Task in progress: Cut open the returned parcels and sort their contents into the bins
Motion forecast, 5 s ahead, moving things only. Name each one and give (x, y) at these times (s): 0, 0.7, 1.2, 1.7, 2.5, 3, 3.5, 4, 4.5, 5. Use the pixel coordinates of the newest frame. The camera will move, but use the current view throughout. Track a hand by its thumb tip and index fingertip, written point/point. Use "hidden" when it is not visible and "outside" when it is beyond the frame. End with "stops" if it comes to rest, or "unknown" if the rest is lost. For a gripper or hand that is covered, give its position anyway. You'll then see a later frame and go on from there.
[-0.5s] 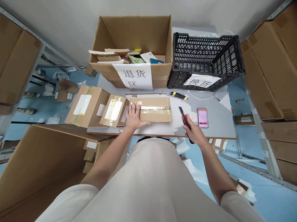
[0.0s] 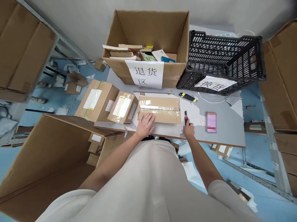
red and black utility knife: (186, 119) (183, 131) stops
left hand: (155, 126)/(155, 117) (152, 130)/(154, 119) (142, 124)/(145, 101) (140, 120)/(145, 100) (152, 120)/(155, 118) unknown
right hand: (185, 125)/(189, 119) (169, 92)/(173, 91) (161, 118)/(159, 112) (162, 125)/(160, 123) (165, 122)/(164, 116) (176, 115)/(172, 105) (186, 120)/(185, 112) (178, 127)/(179, 113) (174, 130)/(179, 110) (174, 126)/(176, 109)

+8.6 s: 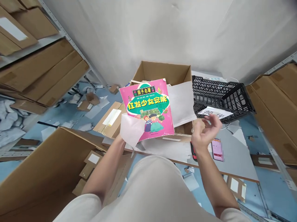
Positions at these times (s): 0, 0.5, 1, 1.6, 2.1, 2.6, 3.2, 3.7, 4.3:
pink children's book: hidden (207, 92) (196, 107) (192, 111) (203, 122) (211, 124) (212, 120) (227, 118) (186, 115)
right hand: (192, 122)/(207, 112) (208, 112)/(213, 106) (200, 122)/(201, 118) (207, 117)/(202, 113) (231, 96)/(214, 99) (221, 98)/(210, 101) (218, 99)/(217, 101) (217, 97)/(203, 90) (203, 98)/(202, 96)

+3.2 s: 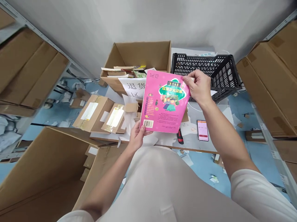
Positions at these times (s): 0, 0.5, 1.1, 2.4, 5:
wide taped cardboard parcel: (137, 111) (137, 111) (137, 111) (137, 111) (178, 122)
pink children's book: (165, 102) (185, 100) (158, 101) (159, 75) (151, 75)
left hand: (146, 126)/(147, 121) (150, 121)/(154, 116) (125, 122)/(132, 119) (124, 124)/(125, 121) unknown
right hand: (184, 76)/(187, 80) (176, 73)/(167, 68) (163, 77)/(166, 75) (154, 72)/(155, 69) (188, 153)/(217, 144)

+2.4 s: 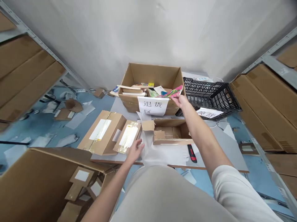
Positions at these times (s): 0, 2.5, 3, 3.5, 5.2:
wide taped cardboard parcel: (172, 133) (215, 145) outside (215, 219) hidden
pink children's book: (172, 94) (165, 94) stops
white foam wrapping sheet: (155, 151) hidden hidden outside hidden
small taped parcel with white labels: (128, 137) (128, 137) (128, 137) hidden (156, 138)
right hand: (175, 93)/(175, 91) (225, 176)/(257, 166) outside unknown

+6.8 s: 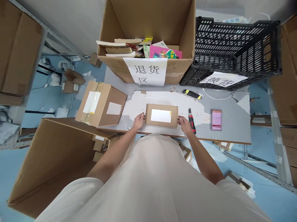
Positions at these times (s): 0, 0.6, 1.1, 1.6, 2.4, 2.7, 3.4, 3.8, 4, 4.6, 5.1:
red and black utility knife: (192, 121) (192, 121) (192, 121) (192, 121) (192, 121) (192, 121) (192, 121) (192, 121) (191, 118) (168, 105) (162, 105)
small taped parcel with white labels: (161, 115) (162, 113) (163, 112) (163, 112) (162, 114) (162, 114) (164, 106) (167, 105) (169, 105) (164, 105) (158, 106)
left hand: (143, 115)/(145, 114) (147, 122)/(148, 120) (147, 111)/(147, 115) (149, 121)/(148, 116) (145, 111)/(147, 115) (148, 124)/(146, 118) (152, 110)/(147, 110) (159, 118)/(157, 110) (162, 119)/(160, 112) (165, 122)/(160, 112) (165, 122)/(162, 111)
right hand: (181, 119)/(178, 117) (175, 124)/(175, 120) (178, 113)/(177, 115) (177, 123)/(176, 113) (178, 114)/(175, 117) (176, 128)/(177, 117) (177, 107)/(178, 110) (176, 108)/(178, 109) (188, 120)/(191, 116) (177, 110)/(170, 101) (169, 110)/(157, 105)

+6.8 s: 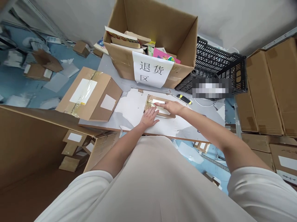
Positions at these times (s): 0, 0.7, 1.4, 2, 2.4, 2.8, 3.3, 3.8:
red and black utility knife: (160, 105) (185, 114) (183, 119) (183, 119) (183, 127) (175, 116) (174, 124) (181, 114)
small taped parcel with white labels: (160, 107) (161, 107) (162, 107) (162, 106) (162, 107) (158, 103) (158, 105) (157, 112)
left hand: (159, 121)/(158, 111) (157, 121)/(158, 111) (159, 116)/(159, 97) (160, 115)/(159, 97) (160, 114)/(159, 97) (158, 113)/(149, 102) (153, 104)/(149, 94) (149, 112)/(139, 103)
right hand: (165, 108)/(156, 103) (193, 118)/(181, 112) (182, 121)/(184, 115) (183, 121)/(183, 114) (183, 129)/(182, 121) (175, 117)/(173, 115) (172, 124)/(170, 123) (181, 115)/(178, 113)

